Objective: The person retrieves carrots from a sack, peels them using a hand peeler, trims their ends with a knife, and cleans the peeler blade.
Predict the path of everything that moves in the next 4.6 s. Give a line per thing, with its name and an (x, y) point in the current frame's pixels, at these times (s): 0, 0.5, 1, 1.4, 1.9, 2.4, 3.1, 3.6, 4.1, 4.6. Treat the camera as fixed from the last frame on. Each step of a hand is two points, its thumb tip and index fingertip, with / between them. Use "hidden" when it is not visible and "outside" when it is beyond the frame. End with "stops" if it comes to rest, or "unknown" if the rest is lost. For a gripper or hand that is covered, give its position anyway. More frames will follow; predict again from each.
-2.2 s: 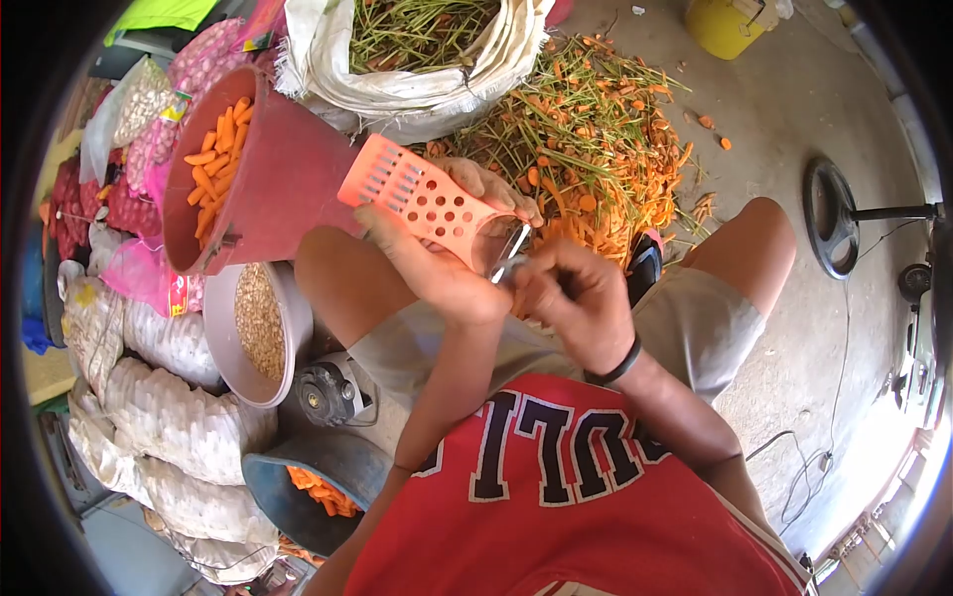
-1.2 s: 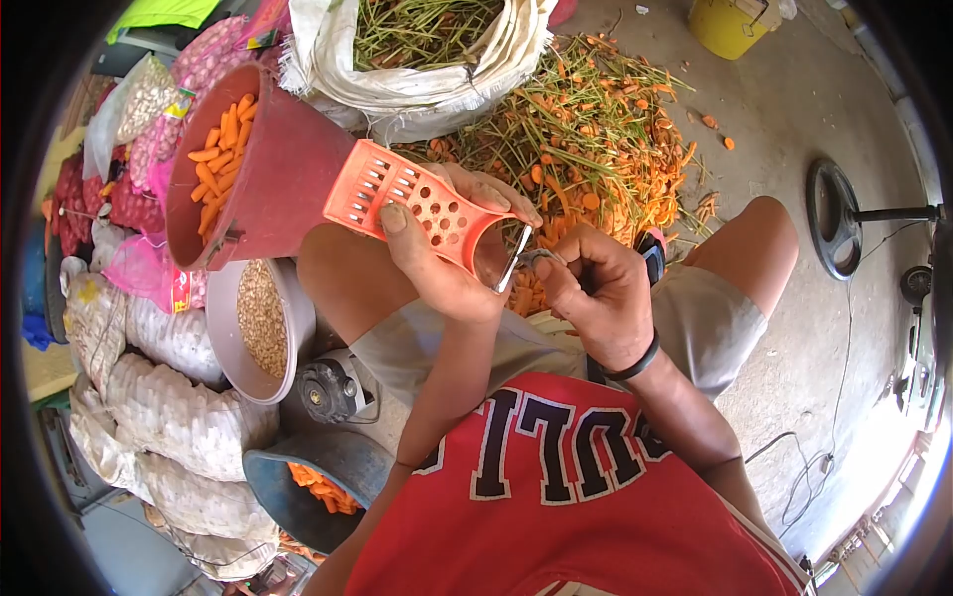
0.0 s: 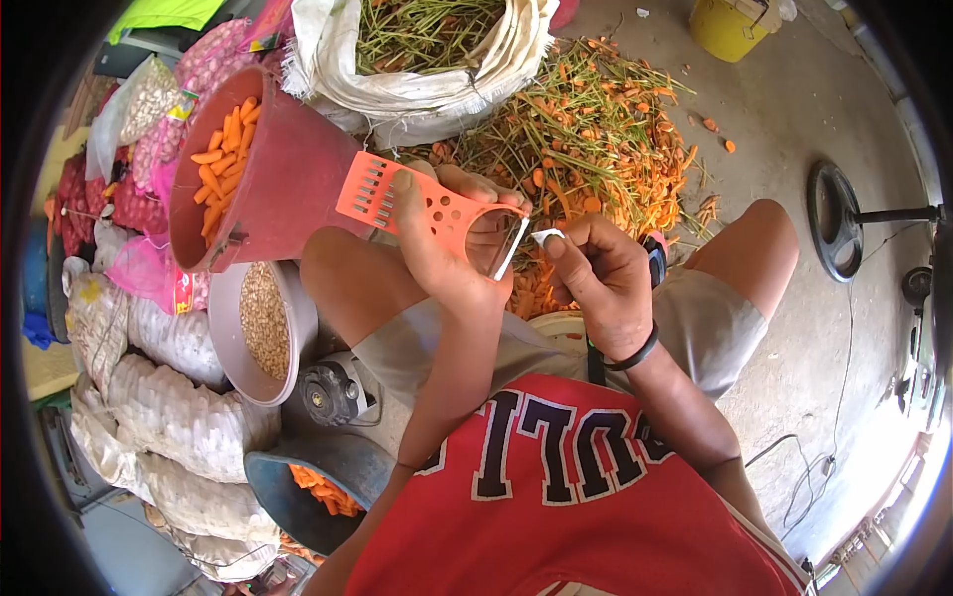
orange plastic peeler with grater: (432, 209) (435, 215) (430, 197) (580, 193) (551, 196) (533, 205) (551, 194) (594, 215) (567, 225) (575, 233)
green-handled knife: (546, 237) (527, 266) (615, 250) (625, 163) (573, 175) (547, 185) (571, 170) (617, 190) (595, 190) (589, 198)
thick carrot: hidden hidden hidden hidden hidden hidden (401, 83) (522, 174) (515, 193) (533, 192)
left hand: (397, 178)/(446, 177) (388, 191)/(455, 186) (388, 177)/(458, 171) (584, 215)/(558, 179) (388, 64)/(385, 68) (404, 35)/(385, 45) (382, 95)/(402, 113) (531, 152)/(532, 142) (519, 171)/(526, 164) (550, 195)/(541, 180)
right hand: (551, 246)/(556, 260) (531, 273)/(541, 285) (658, 170)/(632, 173) (598, 172)/(599, 159) (569, 182)/(567, 169) (547, 190)/(541, 179) (568, 175)/(562, 163) (608, 196)/(610, 188) (582, 195)/(582, 183) (582, 211)/(587, 198)

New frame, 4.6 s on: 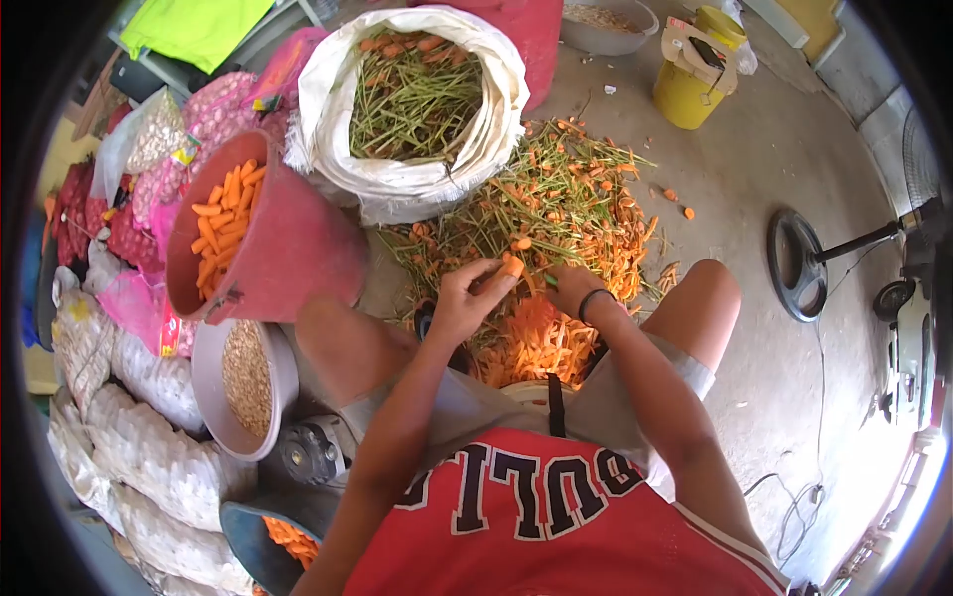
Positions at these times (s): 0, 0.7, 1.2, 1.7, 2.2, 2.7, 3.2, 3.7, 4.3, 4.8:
orange plastic peeler with grater: (538, 310) (550, 251) (555, 242) (548, 255) (520, 287) (500, 317) (506, 306) (511, 303) (554, 251) (558, 244)
green-handled knife: (549, 279) (586, 231) (595, 226) (583, 241) (557, 269) (539, 291) (546, 283) (550, 277) (589, 234) (596, 228)
thick carrot: (499, 277) (491, 313) (489, 310) (484, 305) (482, 299) (481, 298) (484, 303) (485, 308) (489, 321) (489, 317)
left hand: (512, 280)/(506, 266) (496, 276)/(508, 264) (493, 280)/(508, 273) (486, 270)/(502, 261) (481, 264)/(497, 258) (480, 259)/(494, 255) (486, 267)/(502, 264) (487, 271)/(504, 264) (498, 282)/(509, 276) (496, 278)/(512, 277)
right hand: (543, 290)/(548, 278) (555, 249)/(571, 221) (554, 250)/(567, 223) (546, 263)/(558, 233) (524, 292)/(532, 255) (513, 303)/(519, 268) (512, 308)/(523, 272) (519, 297)/(532, 262) (553, 253)/(568, 224) (556, 251)/(571, 223)

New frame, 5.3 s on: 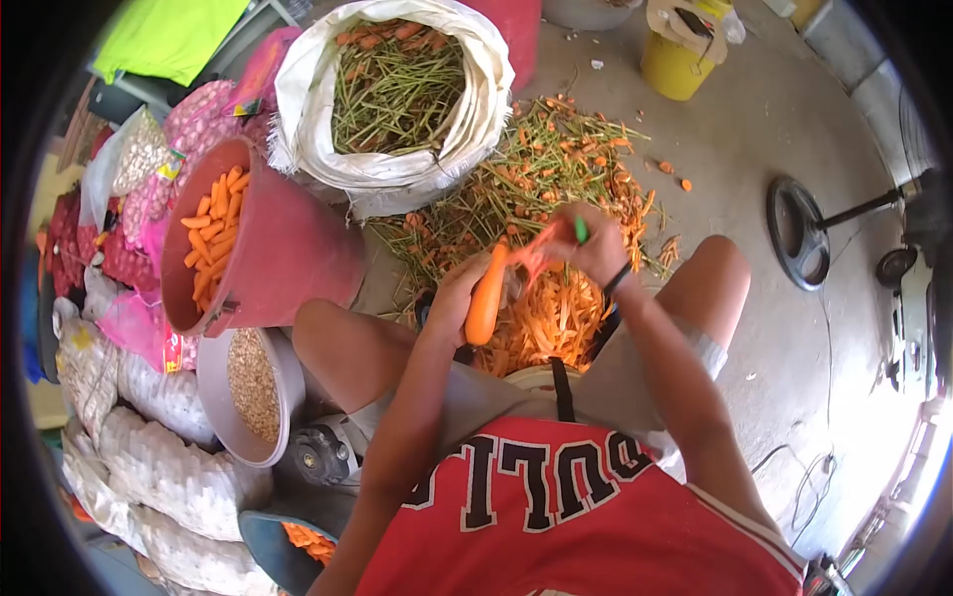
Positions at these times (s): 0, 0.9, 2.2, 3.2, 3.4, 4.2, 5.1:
orange plastic peeler with grater: (539, 249) (554, 235) (520, 307) (535, 293) (531, 286) (551, 290) (549, 297)
green-handled knife: (581, 229) (585, 216) (529, 277) (525, 263) (528, 253) (542, 262) (543, 264)
thick carrot: (485, 295) (491, 285) (499, 278) hidden hidden hidden hidden
left hand: (487, 255)/(507, 257) (478, 240)/(507, 235) (514, 280)/(510, 270) (367, 132)/(370, 129) (374, 138)/(372, 132) (384, 142)/(376, 120) (409, 121)/(395, 86)
right hand: (541, 254)/(552, 220) (557, 230)/(573, 209) (524, 284)/(531, 268) (530, 271)/(531, 264) (528, 262)/(531, 257) (542, 268)/(543, 263) (545, 276)/(546, 267)

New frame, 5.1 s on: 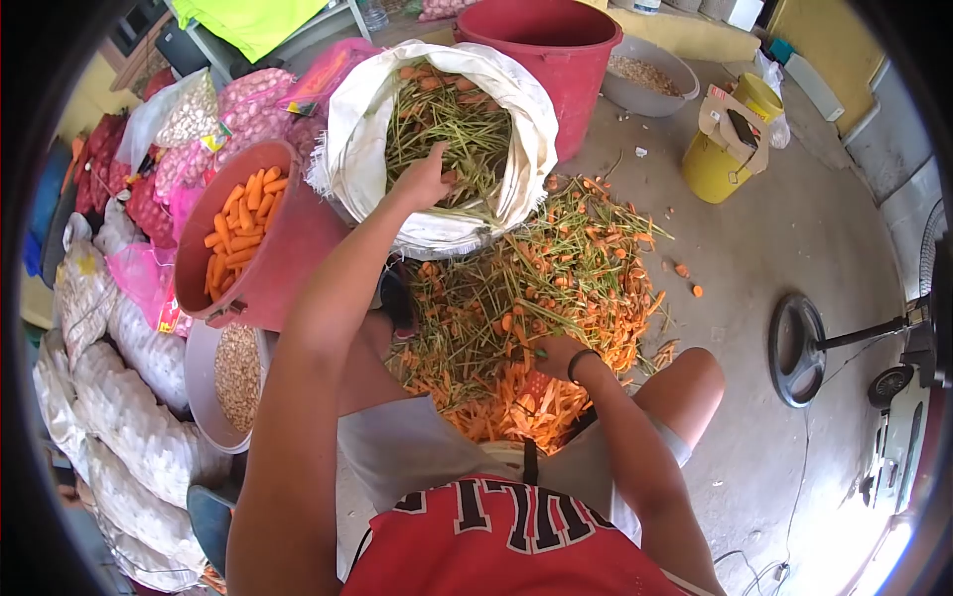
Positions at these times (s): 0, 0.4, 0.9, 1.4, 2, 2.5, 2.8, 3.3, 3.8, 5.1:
orange plastic peeler with grater: (536, 384) (544, 394) (546, 382) (532, 364) (549, 382) (532, 377) (511, 381) (525, 369) (557, 324) (545, 335)
green-handled knife: (538, 353) (545, 364) (551, 355) (552, 339) (557, 352) (551, 347) (530, 354) (547, 347) (595, 312) (580, 326)
slender carrot: (450, 179) (456, 182) (469, 260) (490, 338) (503, 352) (478, 353) (486, 355) (473, 359) (490, 379) (482, 375)
left hand: (447, 185)/(442, 145) (457, 187)/(446, 161) (474, 222)/(472, 224) (497, 354)/(490, 328) (513, 363)/(504, 336) (475, 347)/(480, 329) (490, 351)/(493, 341) (476, 339)/(481, 320) (491, 357)/(505, 342) (486, 349)/(498, 337)
right hand: (536, 365)/(540, 356) (542, 375)/(547, 362) (547, 366)/(549, 352) (543, 341)/(545, 331) (554, 360)/(557, 351) (544, 356)/(548, 345) (522, 357)/(524, 347) (519, 374)/(534, 349) (556, 328)/(577, 297) (536, 341)/(559, 312)

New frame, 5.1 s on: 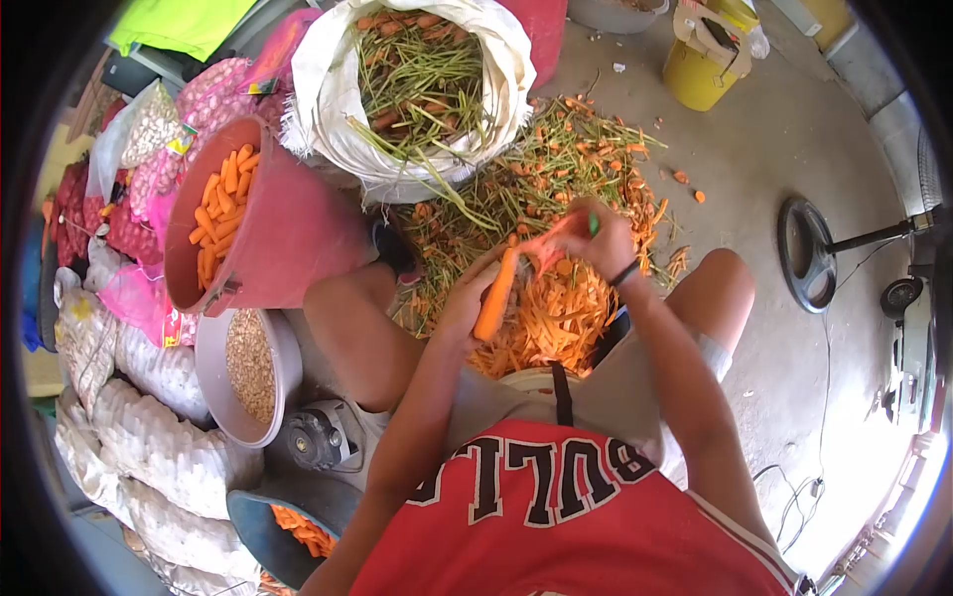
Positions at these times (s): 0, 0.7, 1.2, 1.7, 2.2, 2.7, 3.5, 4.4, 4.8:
orange plastic peeler with grater: (557, 238) (562, 228) (560, 239) (531, 280) (515, 297) (529, 288) (508, 299) (531, 325) (525, 312)
green-handled knife: (593, 223) (600, 214) (599, 222) (566, 260) (550, 274) (546, 255) (518, 269) (525, 297) (524, 283)
slender carrot: (497, 294) (498, 305) (499, 300) (493, 293) (494, 298) (482, 290) (501, 263) (187, 150) hidden
left hand: (498, 263)/(508, 250) (501, 275)/(513, 264) (501, 264)/(512, 253) (494, 258)/(507, 247) (492, 257)/(504, 249) (480, 266)/(490, 267) (506, 269)/(504, 265) (265, 103)/(275, 94) (385, 124)/(383, 122)
right hand: (549, 246)/(567, 212) (560, 229)/(582, 200) (556, 244)/(575, 210) (530, 284)/(542, 245) (518, 294)/(529, 255) (536, 259)/(537, 246) (516, 279)/(517, 253) (526, 303)/(528, 290) (520, 291)/(531, 286)

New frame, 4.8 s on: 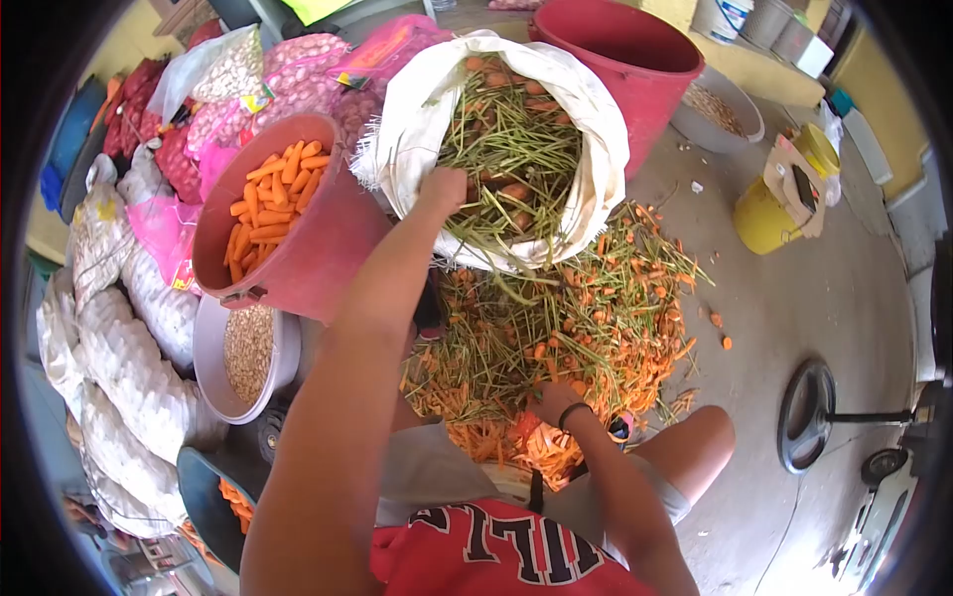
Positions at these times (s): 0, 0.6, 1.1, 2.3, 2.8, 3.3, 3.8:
orange plastic peeler with grater: (527, 423) (526, 425) (533, 411) (574, 366) (553, 374) (528, 382) (541, 368)
green-handled knife: (536, 396) (532, 396) (559, 386) (614, 358) (586, 357) (567, 369) (580, 359)
short carrot: (472, 189) (474, 162) (506, 377) (495, 423) (486, 399) (483, 387) (487, 416)
left hand: (459, 188)/(458, 185) (444, 139)/(451, 136) (515, 380)/(514, 365) (501, 401)/(518, 380) (489, 388)/(492, 360) (477, 366)/(486, 345) (491, 388)/(506, 368)
right hand: (529, 404)/(541, 400) (525, 402)/(534, 394) (548, 388)/(553, 376) (572, 369)/(598, 345) (546, 375)/(564, 348) (524, 386)/(544, 351) (539, 371)/(564, 336)

